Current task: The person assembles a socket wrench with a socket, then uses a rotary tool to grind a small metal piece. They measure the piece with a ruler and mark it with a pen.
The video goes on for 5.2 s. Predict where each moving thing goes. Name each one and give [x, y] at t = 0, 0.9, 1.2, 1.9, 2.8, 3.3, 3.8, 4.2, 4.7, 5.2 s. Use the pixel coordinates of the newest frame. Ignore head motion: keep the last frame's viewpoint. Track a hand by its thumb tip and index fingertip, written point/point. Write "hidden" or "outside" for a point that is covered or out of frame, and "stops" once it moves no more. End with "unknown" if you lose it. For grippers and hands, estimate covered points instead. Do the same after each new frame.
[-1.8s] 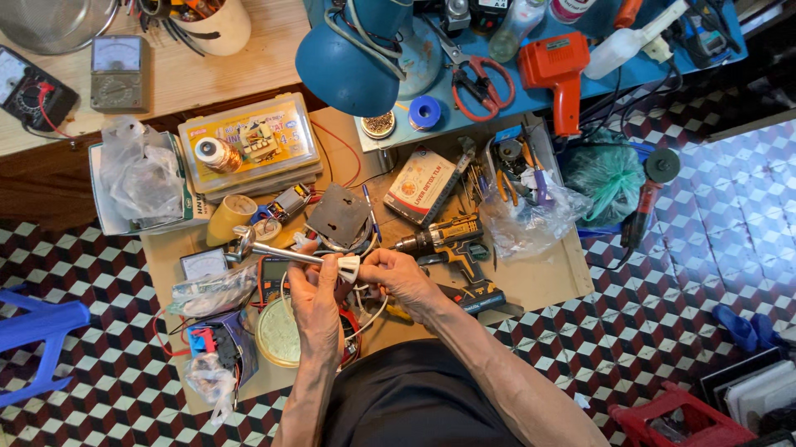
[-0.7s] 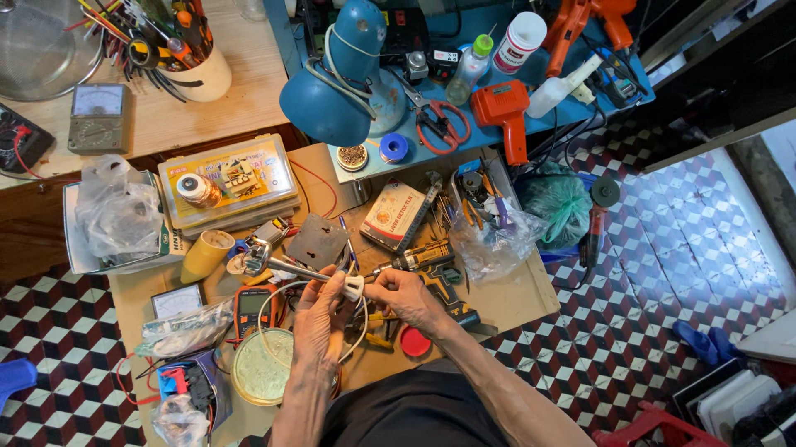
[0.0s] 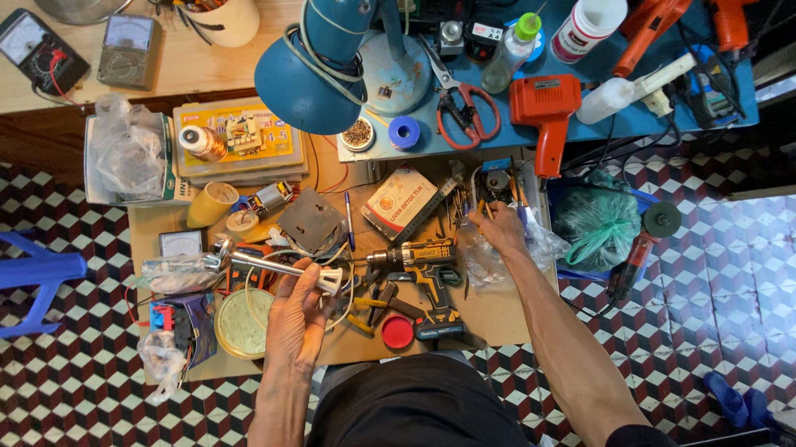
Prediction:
metal blender shaft with white coupling: [276, 266] [264, 262] [254, 261] [243, 270] [248, 274] [164, 302] [113, 338] [138, 319] [146, 324] [254, 236]
yellow-handled needle-nose pliers: [486, 211] [450, 273] [376, 294] [350, 299] [381, 281] [493, 216] stops
small metal blade piece: hidden hidden hidden hidden hidden hidden hidden hidden [218, 249] [337, 229]
left hand: [310, 273]/[306, 263] [297, 270]/[293, 260] [283, 266]/[283, 257] [264, 268]/[272, 261] [267, 271]/[270, 265] [198, 295]/[204, 290] [139, 337]/[151, 332] [158, 331]/[168, 326] [163, 335]/[173, 330] [264, 260]/[264, 251]
right hand: [460, 205]/[485, 193] [441, 280]/[440, 289] [381, 309]/[378, 282] [350, 317]/[346, 282] [382, 298]/[384, 271] [473, 221]/[491, 206] [273, 296]/[276, 290] [209, 251]/[228, 248] [203, 249]/[218, 246] [347, 225]/[352, 220]

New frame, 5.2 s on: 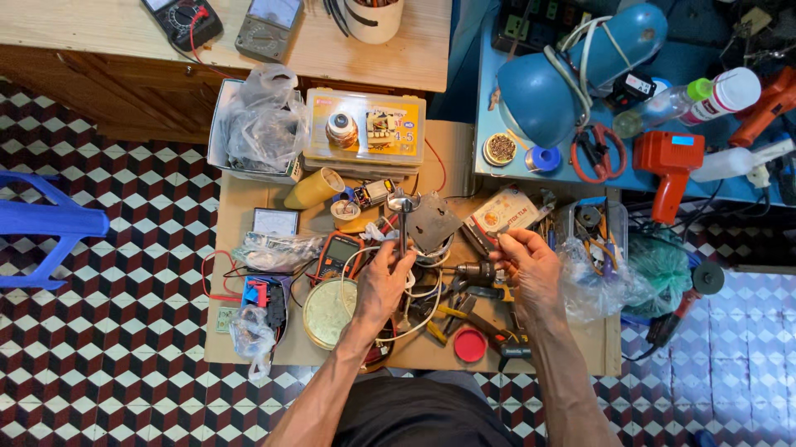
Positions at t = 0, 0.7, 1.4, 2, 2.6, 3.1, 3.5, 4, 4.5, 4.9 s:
metal blender shaft with white coupling: [402, 230] [427, 218] [437, 215] stops
small metal blade piece: [490, 238] [509, 228] [454, 207] [447, 212] [445, 209] [441, 213] [441, 210] [439, 213] hidden hidden
left hand: [412, 255]/[406, 246] [434, 214]/[428, 196] [434, 219]/[435, 200] [445, 222]/[433, 206] [443, 221]/[433, 206] [441, 221]/[431, 204] [439, 220]/[432, 204] [441, 222]/[430, 207] stops
right hand: [506, 237]/[505, 232] [516, 232]/[511, 231] [461, 209]/[457, 207] [457, 213]/[460, 200] [454, 209]/[458, 196] [449, 210]/[446, 205] [446, 210]/[443, 202] [446, 213]/[445, 209] [453, 203]/[441, 203] [450, 215]/[446, 208]

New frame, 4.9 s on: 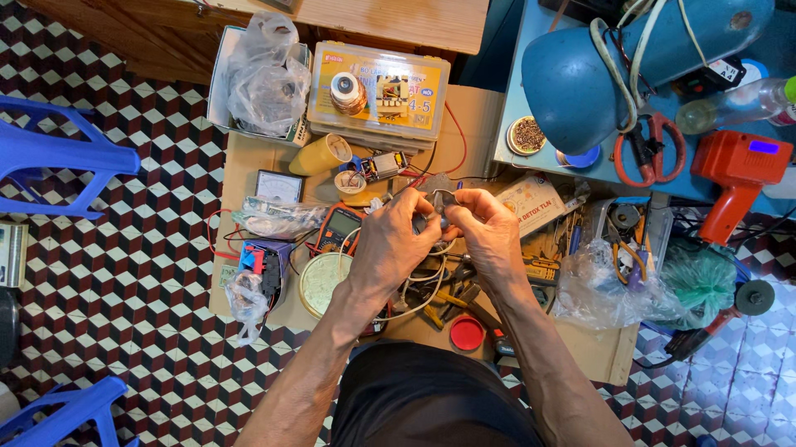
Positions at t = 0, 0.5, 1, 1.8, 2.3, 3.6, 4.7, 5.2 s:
left hand: [439, 218]/[424, 208] [431, 207]/[428, 207] [432, 207]/[417, 186] [436, 214]/[439, 192] stops
right hand: [452, 210]/[449, 200] [449, 210]/[449, 200] [448, 208]/[449, 199] [451, 207]/[458, 199] [453, 205]/[461, 198] [468, 213]/[465, 204] stops

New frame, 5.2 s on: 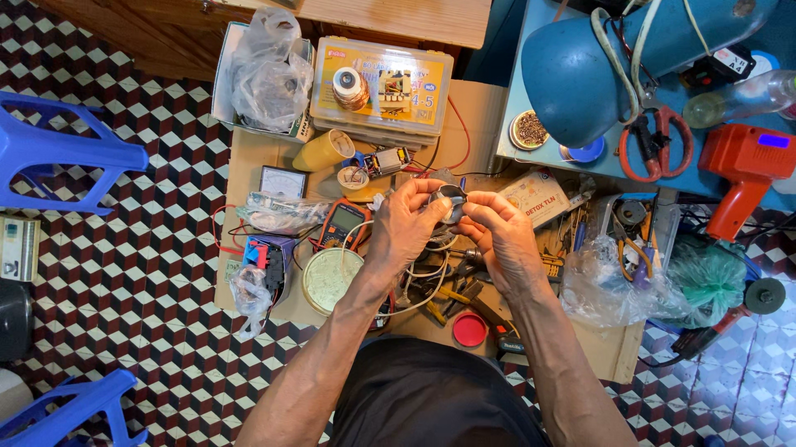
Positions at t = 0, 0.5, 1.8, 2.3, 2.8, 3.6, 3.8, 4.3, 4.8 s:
right hand: [471, 204]/[465, 198] [470, 202]/[465, 199] [451, 217]/[464, 191] [450, 217]/[467, 189] [449, 219]/[461, 203] [453, 219]/[463, 202] [454, 218]/[461, 202] [450, 220]/[460, 206] [448, 222]/[462, 208]

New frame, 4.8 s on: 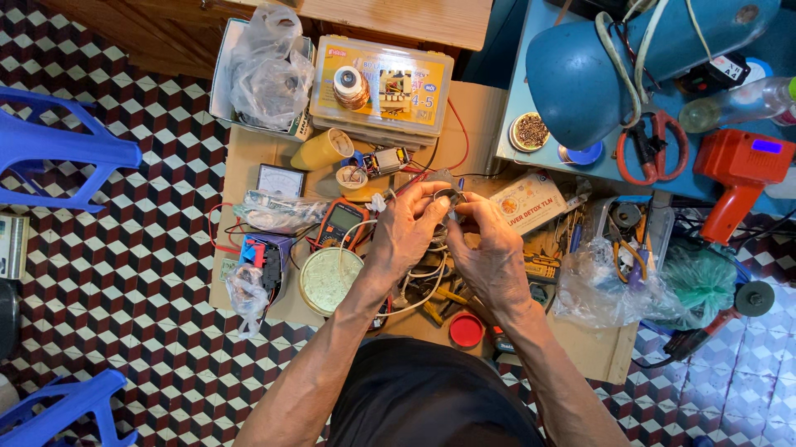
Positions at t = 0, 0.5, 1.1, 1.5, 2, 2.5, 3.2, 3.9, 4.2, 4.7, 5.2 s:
small metal blade piece: [454, 199] [455, 197] [466, 211] [473, 213] [461, 220] [460, 222] [455, 212] [454, 207] [455, 207] [458, 206] [465, 217]
left hand: [445, 201]/[447, 189] [448, 202]/[450, 185] [447, 203]/[439, 181] [447, 205]/[444, 190] [448, 203]/[444, 189] [448, 207]/[445, 192] [419, 198]/[444, 191] [430, 207]/[444, 194] [436, 208]/[446, 196] [450, 210]/[446, 200] [449, 211]/[444, 198]
right hand: [447, 223]/[460, 209] [450, 222]/[460, 205] [466, 221]/[474, 203] [484, 223]/[487, 204] [473, 230]/[467, 214] [477, 232]/[466, 221] [458, 222]/[467, 205] [453, 222]/[462, 209] [456, 221]/[462, 214] [461, 218]/[466, 216] [455, 240]/[474, 214]

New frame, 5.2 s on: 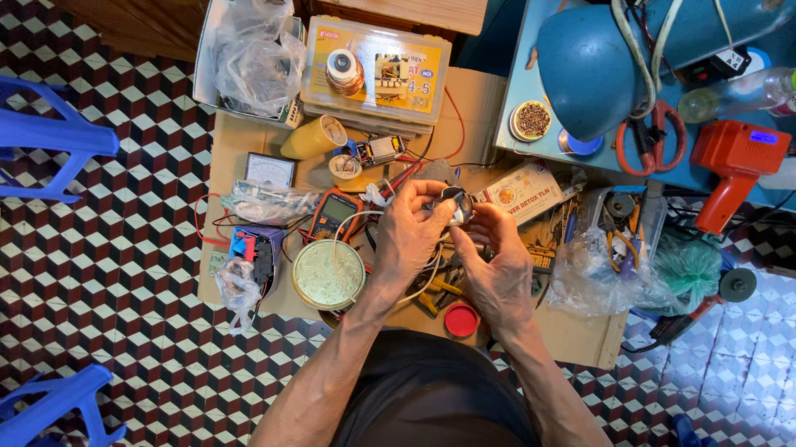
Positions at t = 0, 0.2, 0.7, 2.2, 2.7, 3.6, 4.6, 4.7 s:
metal blender shaft with white coupling: [454, 207] [454, 208] [455, 209] [448, 204] [443, 207] [365, 176] hidden hidden
small metal blade piece: [465, 209] [464, 208] [463, 205] [457, 198] [456, 201] [503, 211] [461, 255] [465, 258]
left hand: [449, 203]/[442, 189] [449, 203]/[441, 193] [450, 207]/[443, 191] [447, 199]/[444, 185] [436, 216]/[435, 186] [385, 187]/[394, 184] [440, 268]/[449, 257] [452, 269]/[462, 260]
right hand: [455, 232]/[474, 205] [453, 227]/[474, 203] [457, 225]/[476, 201] [458, 217]/[467, 201] [456, 219]/[468, 202] [509, 225]/[510, 221] [474, 265]/[465, 263] [477, 268]/[468, 266]

